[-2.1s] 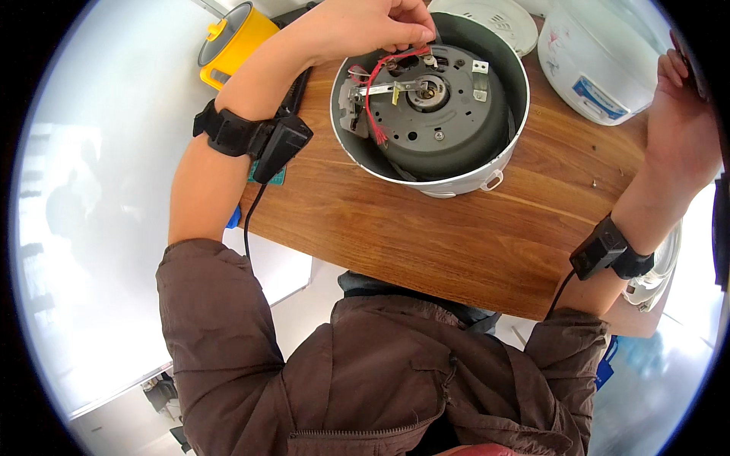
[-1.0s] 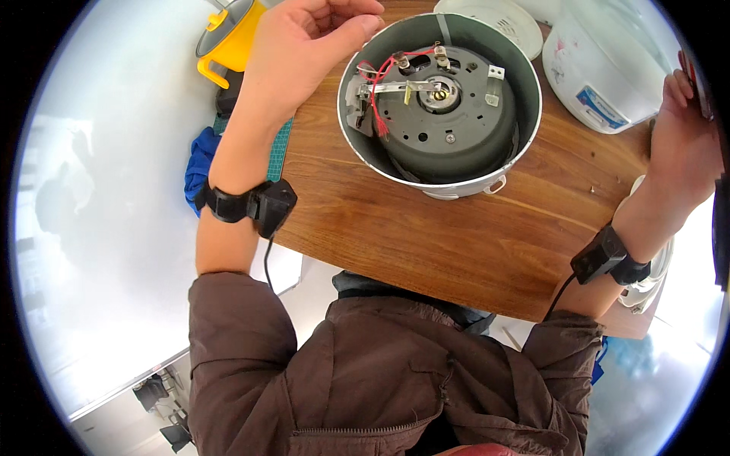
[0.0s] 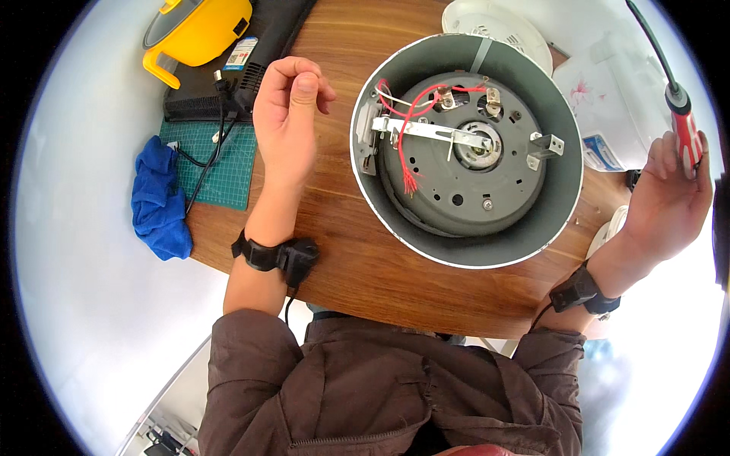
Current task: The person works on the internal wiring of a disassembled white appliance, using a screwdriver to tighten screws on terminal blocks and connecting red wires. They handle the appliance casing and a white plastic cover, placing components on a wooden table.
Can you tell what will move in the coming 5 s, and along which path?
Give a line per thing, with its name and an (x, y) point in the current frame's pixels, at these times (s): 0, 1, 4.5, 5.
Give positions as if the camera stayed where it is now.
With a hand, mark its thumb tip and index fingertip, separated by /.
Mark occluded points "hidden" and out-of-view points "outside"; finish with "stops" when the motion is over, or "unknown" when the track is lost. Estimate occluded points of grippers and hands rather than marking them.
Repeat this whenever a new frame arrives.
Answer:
stars-and-stripes screwdriver: (680, 108) (601, 137) hidden hidden
left hand: (311, 73)/(320, 73) (328, 77)/(333, 72) (569, 225)/(582, 186) (565, 247)/(580, 206)
right hand: (704, 167)/(687, 120) (660, 131)/(665, 118) unknown

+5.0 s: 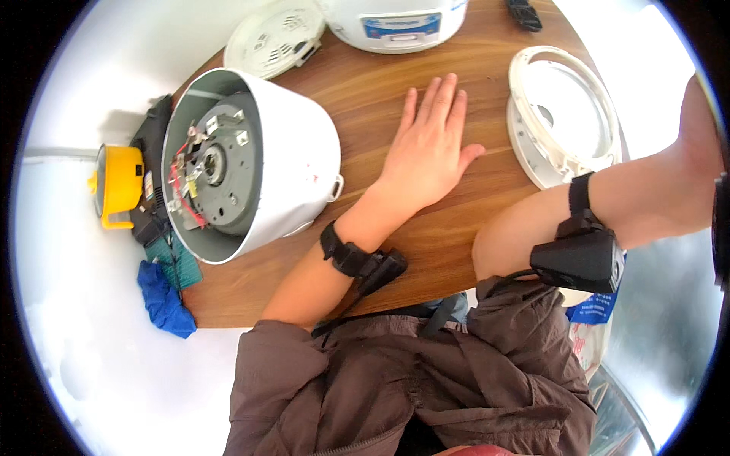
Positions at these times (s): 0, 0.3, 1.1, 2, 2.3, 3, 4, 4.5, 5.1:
white plastic ring with metal inner lid: (565, 114) (565, 114) (556, 109) (555, 114) (553, 116) (565, 96) (552, 110) stops
left hand: (478, 148)/(459, 93) (476, 150)/(463, 93) (541, 131)/(549, 128) (540, 150)/(555, 144) (528, 153)/(553, 143) (542, 111)/(569, 99) (523, 143)/(556, 130) (517, 169)/(536, 155) (441, 126)/(448, 98)

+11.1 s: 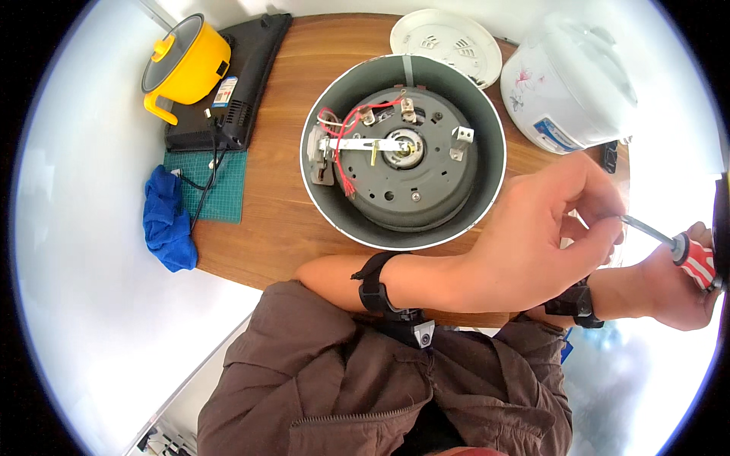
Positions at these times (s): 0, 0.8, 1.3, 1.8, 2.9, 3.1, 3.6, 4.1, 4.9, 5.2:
stars-and-stripes screwdriver: hidden (687, 273) (691, 264) (663, 269) (521, 112) (531, 120) (533, 124) (531, 124) (548, 110) (540, 96)
red wire: (360, 109) (360, 109) (360, 109) (360, 109) (360, 109) (360, 109) (344, 158) (347, 163) (398, 116) hidden
small metal screw: (622, 218) (623, 234) hidden hidden (450, 41) (470, 49) (470, 55) (471, 59) (436, 88) (433, 93)
left hand: (611, 225)/(607, 207) (613, 225)/(612, 216) (614, 270)/(617, 249) (547, 279)/(564, 258) (449, 74)/(462, 52) (402, 83)/(402, 56) (394, 101)/(387, 91) (392, 99)/(381, 96) (397, 115)/(397, 112) (399, 116)/(397, 115)

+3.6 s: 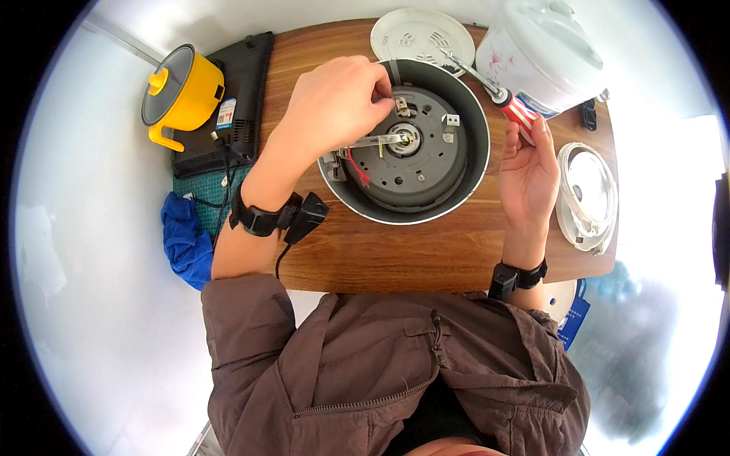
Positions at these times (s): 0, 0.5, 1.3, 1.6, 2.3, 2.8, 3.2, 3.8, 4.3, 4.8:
stars-and-stripes screwdriver: (506, 100) (505, 101) (516, 88) (506, 78) (477, 80) (412, 89) (383, 88) (371, 91) (382, 85) (380, 93)
red wire: (351, 157) (354, 162) (392, 115) hidden hidden hidden hidden hidden hidden (366, 185)
small metal screw: (443, 50) (444, 53) (418, 85) (417, 90) (401, 103) (362, 111) (351, 117) (349, 125) (363, 120) (362, 129)
left hand: (385, 102)/(377, 94) (382, 100)/(372, 98) (390, 113)/(390, 111) (392, 114)/(390, 114) (392, 116)/(391, 115) (394, 117)/(390, 117) (395, 113)/(391, 114) (394, 112)/(394, 111) stops
right hand: (542, 123)/(535, 114) (542, 125)/(535, 115) (567, 93)/(579, 73) (555, 75)/(574, 46) (522, 75)/(542, 24) (452, 77)/(418, 2) (426, 79)/(352, 17) (401, 84)/(342, 22) (415, 82)/(368, 15) (392, 81)/(372, 18)

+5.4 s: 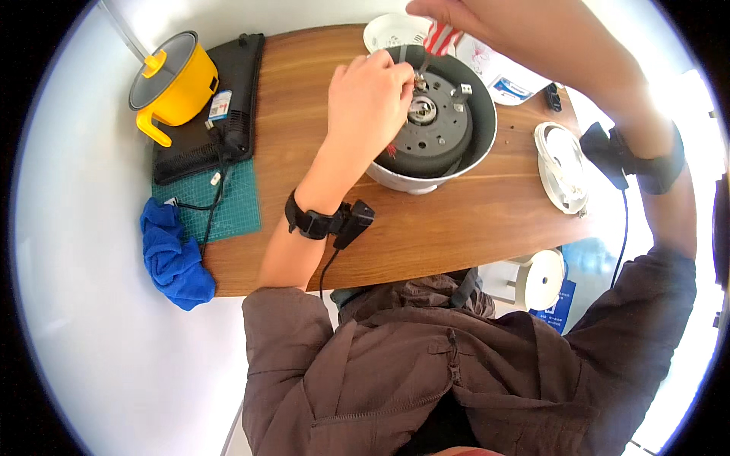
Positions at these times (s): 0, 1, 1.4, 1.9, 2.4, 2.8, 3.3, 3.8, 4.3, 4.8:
stars-and-stripes screwdriver: (439, 39) (431, 38) (433, 33) (440, 44) (424, 41) (443, 35) (438, 39) (445, 42) (435, 41) (446, 42)
right hand: (447, 4)/outside (435, 3)/outside outside (433, 20)/outside outside (469, 6)/outside (461, 7)/outside (485, 19)/outside (437, 25)/outside (454, 19)/(473, 1)

